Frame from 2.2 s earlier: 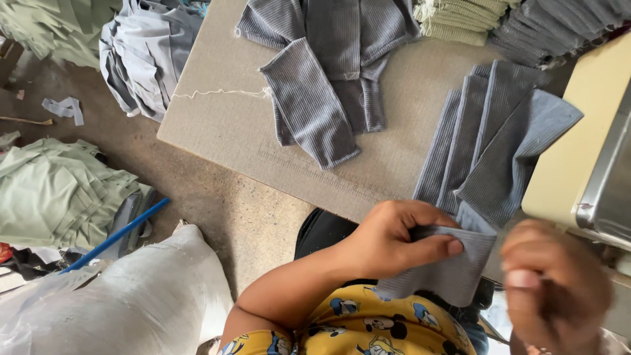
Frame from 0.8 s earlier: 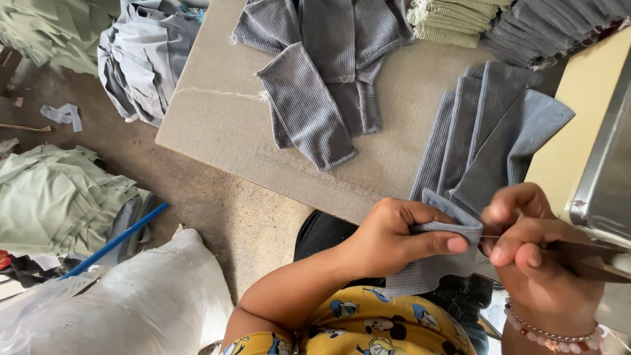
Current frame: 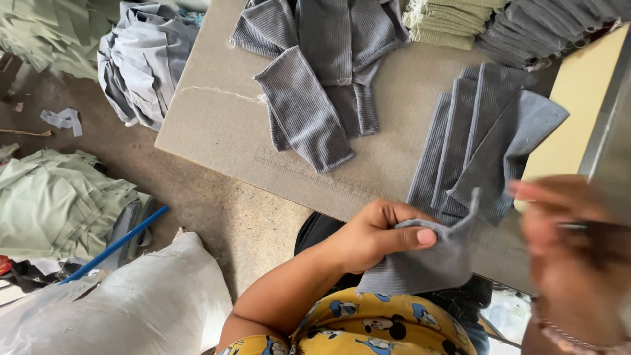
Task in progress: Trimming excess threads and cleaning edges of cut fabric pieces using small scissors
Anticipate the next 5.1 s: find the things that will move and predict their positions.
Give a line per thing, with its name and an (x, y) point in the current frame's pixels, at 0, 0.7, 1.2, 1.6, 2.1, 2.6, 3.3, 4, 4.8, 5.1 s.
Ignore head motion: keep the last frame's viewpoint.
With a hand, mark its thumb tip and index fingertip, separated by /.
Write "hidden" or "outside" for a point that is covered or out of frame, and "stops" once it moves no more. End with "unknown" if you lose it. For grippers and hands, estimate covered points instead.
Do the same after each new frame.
gray ribbed fabric piece: (429, 262) (446, 262) (454, 272) (455, 269) (443, 223) (441, 227) (435, 240) (437, 250) (466, 269) (470, 267)
small dark thread snips: (592, 237) (568, 229) (577, 240) (580, 244) (529, 243) (492, 241) (528, 244) (547, 267) (595, 239) (605, 242)
left hand: (430, 236)/(445, 235) (426, 234)/(436, 247) (434, 246)/(455, 244) (433, 244)/(448, 241) (447, 245)/(450, 231) (444, 244)/(447, 227) (442, 235)/(443, 221) (447, 246)/(443, 229) (435, 270)/(438, 244) (428, 263)/(437, 241)
right hand: (556, 227)/(527, 192) (519, 224)/(516, 249) (535, 239)/(532, 266) (530, 239)/(521, 270) (498, 241)/(522, 210) (477, 235)/(487, 219) (503, 259)/(514, 229) (487, 261)/(478, 265) (544, 241)/(543, 242) (563, 240)/(560, 236)

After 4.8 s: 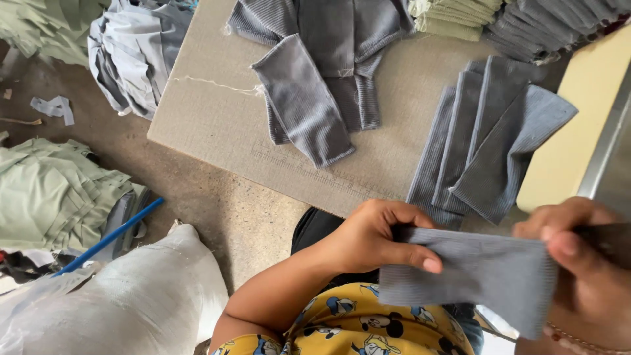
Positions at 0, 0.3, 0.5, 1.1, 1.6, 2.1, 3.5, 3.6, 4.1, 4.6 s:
gray ribbed fabric piece: (468, 269) (472, 267) (447, 235) (422, 236) (423, 235) (426, 227) (430, 220) (433, 220) (441, 239) (440, 219)
small dark thread snips: (603, 242) (613, 244) (557, 232) (488, 240) (485, 240) hidden hidden hidden (509, 252) (481, 242)
left hand: (436, 270)/(439, 243) (430, 264)/(439, 240) (432, 255)/(438, 235) (437, 250)/(441, 223) (442, 251)/(443, 222) (437, 230)/(431, 207) (443, 231)/(437, 206) (438, 225)/(428, 208) (419, 263)/(424, 228) (433, 234)/(436, 223)
right hand: (550, 243)/(548, 244) (569, 242)/(565, 237) (522, 226)/(553, 191) (469, 244)/(491, 214) (469, 241)/(489, 215) (587, 265)/(595, 269) unknown

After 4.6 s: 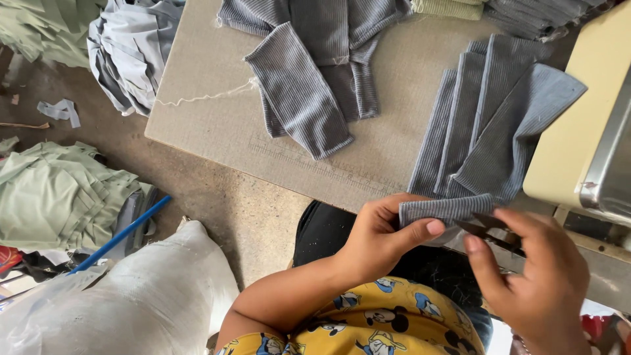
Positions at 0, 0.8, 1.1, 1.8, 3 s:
small dark thread snips: (490, 233) (483, 232) (478, 228) (480, 225) (515, 257)
left hand: (438, 226)/(441, 215) (442, 231)/(444, 210) (442, 226)/(441, 214) (442, 225)/(437, 216) (433, 214)/(420, 223)
right hand: (477, 237)/(501, 210) (467, 237)/(492, 215) (459, 233)/(484, 215) (458, 232)/(489, 212) (475, 236)/(491, 214)

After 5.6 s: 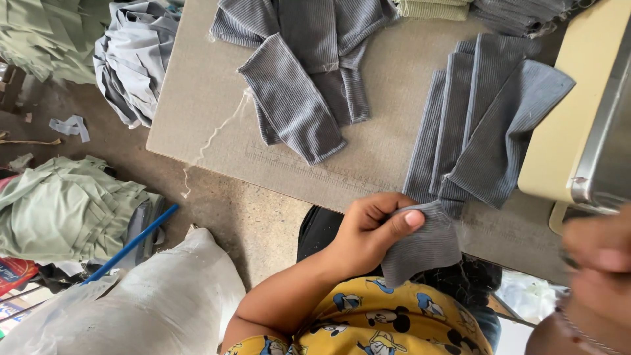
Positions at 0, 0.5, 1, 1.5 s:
left hand: (417, 215)/(412, 231) (419, 218)/(420, 228) (428, 225)/(431, 236) (431, 229)/(436, 234)
right hand: (585, 267)/(582, 256) (554, 248)/(577, 216) (479, 239)/(503, 220) (472, 237)/(493, 218)

